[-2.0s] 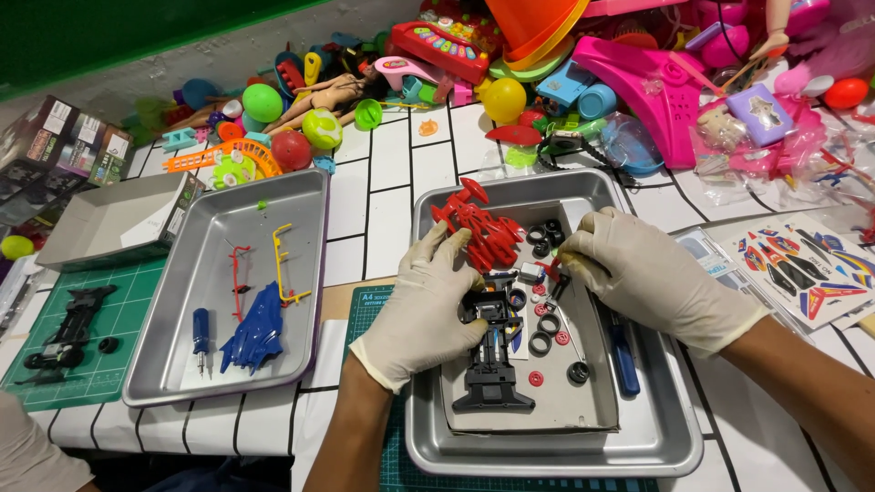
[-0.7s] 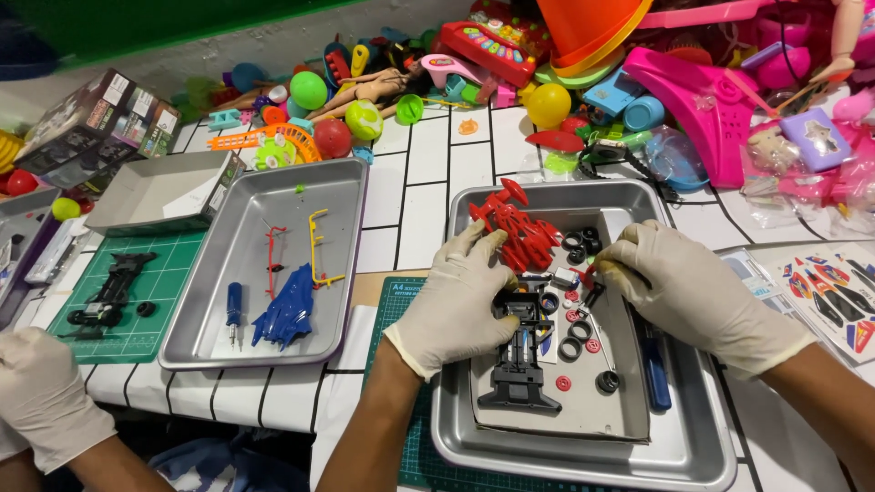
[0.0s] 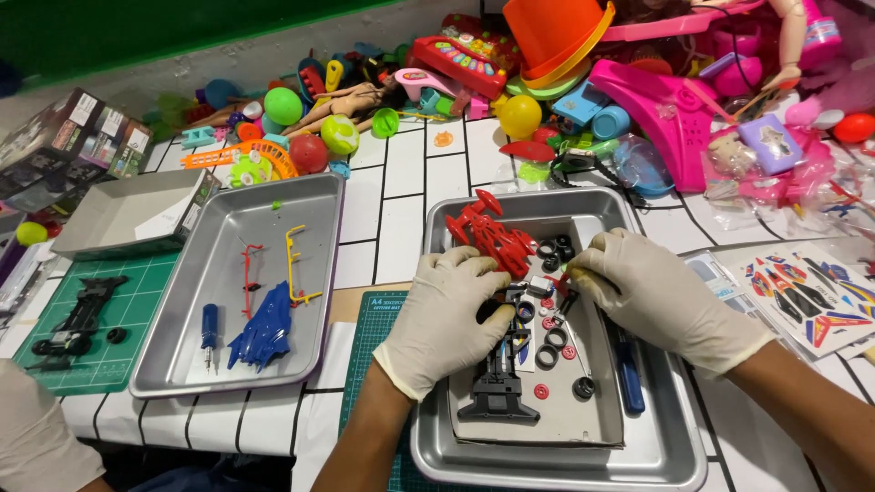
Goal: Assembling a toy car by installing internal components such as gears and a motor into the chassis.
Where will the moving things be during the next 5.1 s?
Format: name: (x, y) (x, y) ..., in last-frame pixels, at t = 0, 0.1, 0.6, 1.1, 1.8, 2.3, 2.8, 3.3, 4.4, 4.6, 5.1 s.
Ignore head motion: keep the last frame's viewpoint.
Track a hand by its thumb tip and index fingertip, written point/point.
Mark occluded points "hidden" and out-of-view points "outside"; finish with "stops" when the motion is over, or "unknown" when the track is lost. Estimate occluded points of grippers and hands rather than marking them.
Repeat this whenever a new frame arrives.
small silver motor with blue end: (539, 287) (539, 287) (539, 287) (539, 287) (547, 287) (550, 260) (482, 248) (483, 256) (487, 268) (490, 269) hidden
red toy car body shell: (492, 236) (492, 236) (493, 236) (484, 234) (473, 219) stops
left hand: (512, 309)/(510, 280) (508, 304)/(510, 283) (508, 297)/(499, 269) (508, 295)/(482, 248) (545, 302)/(536, 284) (556, 268)/(551, 256) (497, 250)/(495, 235) (492, 263)/(487, 244) (500, 276)/(500, 258) (501, 276)/(502, 260) (496, 270)/(499, 259)
right hand: (578, 278)/(575, 273) (579, 282)/(581, 273) (579, 282)/(583, 278) (579, 282)/(582, 279) (573, 284)/(580, 278) (571, 276)/(582, 266) (568, 277)/(572, 270) (578, 276)/(568, 269) (552, 354)/(557, 348) (556, 352)/(567, 340) (548, 366)/(551, 347)

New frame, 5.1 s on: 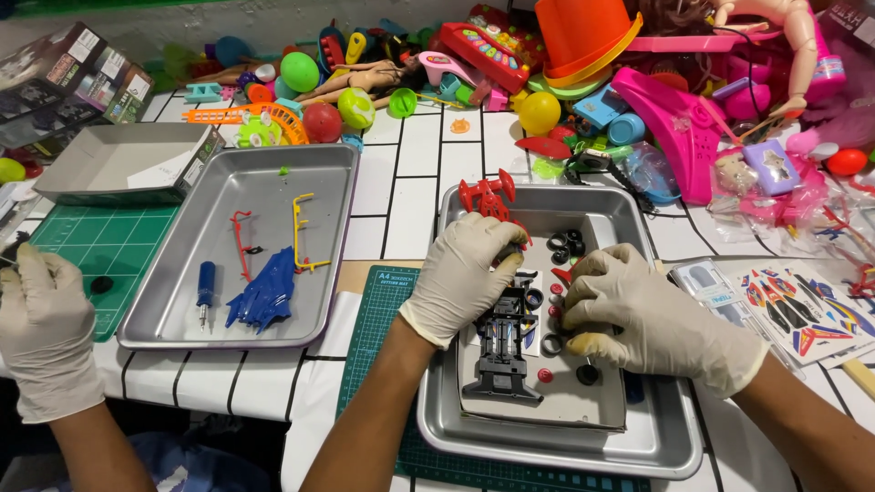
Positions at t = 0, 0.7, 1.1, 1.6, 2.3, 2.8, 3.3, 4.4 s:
red toy car body shell: (489, 201) (489, 201) (489, 201) (489, 201) (496, 221) (493, 221) (500, 216) (508, 217)
black toy car chassis: (503, 344) (503, 344) (521, 357) (515, 350) (509, 345) stops
left hand: (517, 253)/(523, 242) (526, 263)/(540, 242) (521, 281)/(521, 279) (521, 268)/(537, 253) (481, 228)/(495, 200) (498, 262)/(480, 244) (492, 257)/(482, 238) (496, 255)/(489, 230)
right hand: (564, 350)/(564, 333) (594, 281)/(574, 285) (602, 262)/(580, 254) (593, 264)/(584, 251) (593, 260)/(582, 252) (591, 268)/(576, 267) (576, 275)/(572, 268) (567, 251)/(562, 240)

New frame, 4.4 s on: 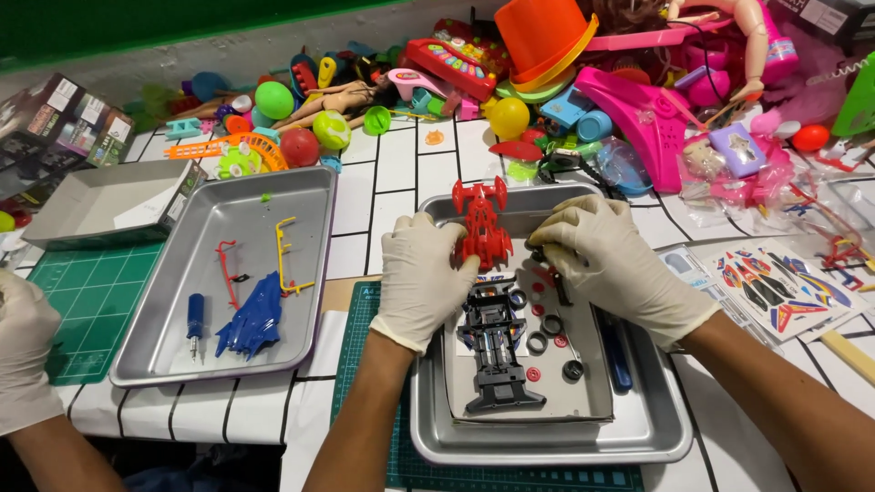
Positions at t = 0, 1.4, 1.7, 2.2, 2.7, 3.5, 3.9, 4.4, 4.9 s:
small silver motor with blue end: hidden hidden hidden (462, 234) (472, 241) (444, 237) (446, 240) (449, 244) (459, 238)
left hand: (473, 262)/(464, 237) (463, 256)/(468, 247) (460, 255)/(468, 238) (460, 249)/(450, 185) (488, 254)/(478, 201) (462, 241)/(476, 217) (467, 234)/(480, 222) (458, 261)/(481, 223) (468, 250)/(480, 214)
right hand: (542, 251)/(537, 241) (567, 241)/(535, 254) (557, 242)/(549, 246) (547, 283)/(547, 268) (546, 263)/(544, 243) (540, 282)/(524, 277) (538, 247)/(533, 241) (553, 268)/(541, 279) (540, 268)/(530, 269)

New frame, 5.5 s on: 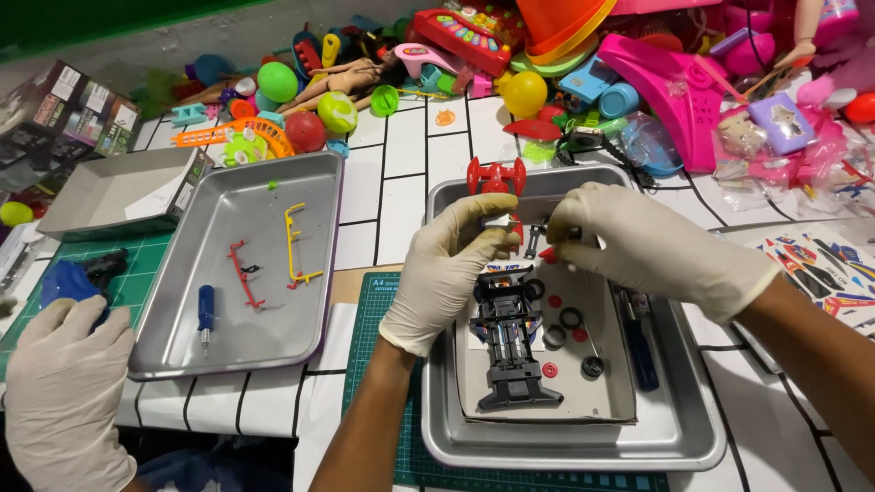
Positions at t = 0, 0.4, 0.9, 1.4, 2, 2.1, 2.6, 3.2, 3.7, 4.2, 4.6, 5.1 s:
small silver motor with blue end: (498, 221) (506, 226) (511, 229) (520, 236) (514, 254) (514, 254) (516, 258) (521, 260) (520, 259) (522, 259) (513, 260) (515, 238)
left hand: (503, 228)/(511, 204) (515, 241)/(511, 212) (519, 244)/(515, 214) (523, 251)/(527, 220) (527, 277)/(533, 237) (557, 289)/(535, 236) (560, 285)/(529, 237) (558, 281)/(536, 236) (559, 277)/(537, 240) (559, 272)/(537, 247) (559, 274)/(529, 244) (516, 250)/(527, 219)
right hand: (561, 258)/(556, 238) (554, 231)/(534, 215) (548, 235)/(536, 218) (552, 249)/(545, 229) (536, 271)/(537, 255) (536, 270)/(540, 253) (532, 278)/(540, 265) (558, 269)/(558, 264) (560, 270)/(553, 263) (555, 276)/(553, 257) (562, 272)/(549, 258) (548, 239)/(532, 205)

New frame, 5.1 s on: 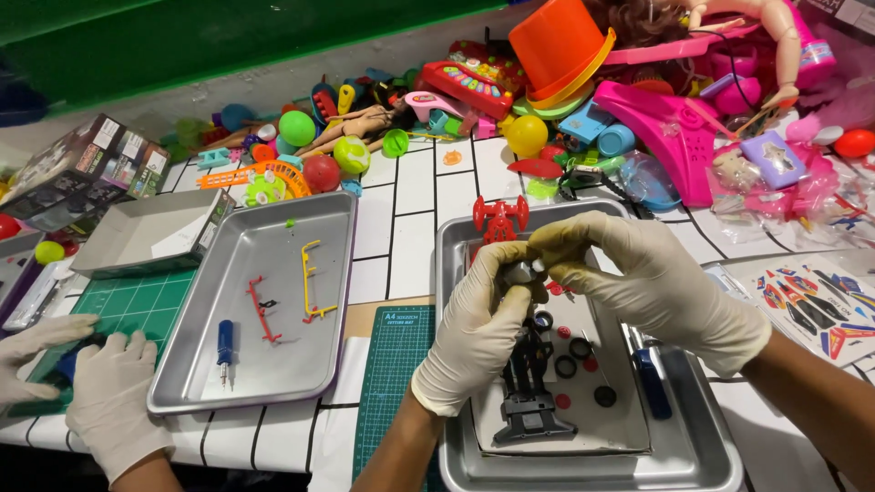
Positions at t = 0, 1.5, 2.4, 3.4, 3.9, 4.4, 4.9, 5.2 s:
small silver motor with blue end: (521, 272) (554, 262) (539, 310) (548, 278) (487, 249) (518, 267) (517, 266) (534, 283)
left hand: (522, 283)/(532, 254) (547, 306)/(521, 227) (584, 356)/(548, 258) (542, 285)/(550, 278) (487, 249)/(486, 236) (514, 261)/(528, 237) (517, 268)/(521, 231) (533, 277)/(537, 252)
right hand: (553, 273)/(536, 241) (556, 289)/(541, 219) (560, 347)/(520, 276) (541, 302)/(553, 245) (583, 318)/(572, 307) (587, 350)/(581, 327) (577, 304)/(568, 288) (546, 294)/(558, 273)

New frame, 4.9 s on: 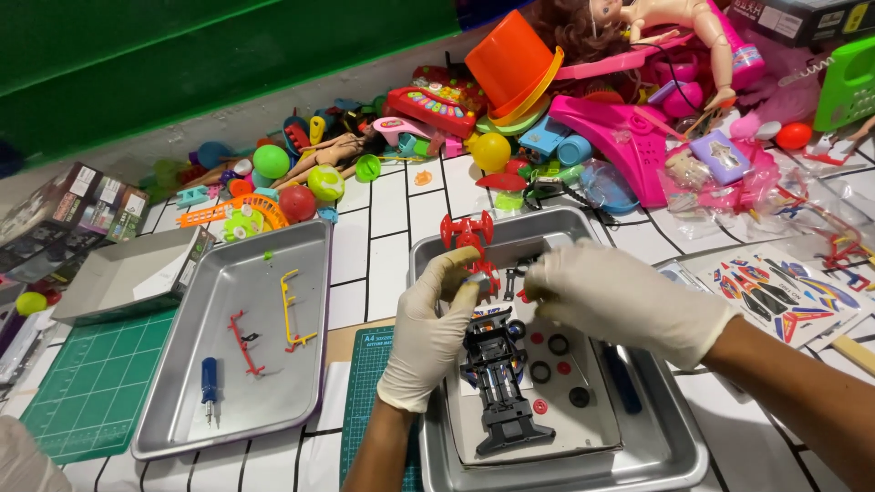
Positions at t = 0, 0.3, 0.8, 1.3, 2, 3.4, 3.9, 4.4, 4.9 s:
small silver motor with blue end: (477, 280) (497, 295) (491, 289) (494, 289) (494, 286) (498, 290) (497, 291) (454, 267) hidden
left hand: (478, 282)/(478, 246) (493, 289)/(494, 265) (502, 298)/(493, 266) (508, 296)/(499, 266) (502, 294)/(491, 260) (507, 303)/(492, 282) (500, 288)/(490, 266) (456, 274)/(456, 261) (472, 277)/(472, 265)
right hand: (543, 310)/(534, 295) (511, 304)/(520, 282) (509, 283)/(510, 279) (517, 293)/(516, 273) (512, 302)/(516, 269) (505, 301)/(493, 272) (509, 301)/(496, 274) (534, 309)/(538, 306) (549, 303)/(543, 289)

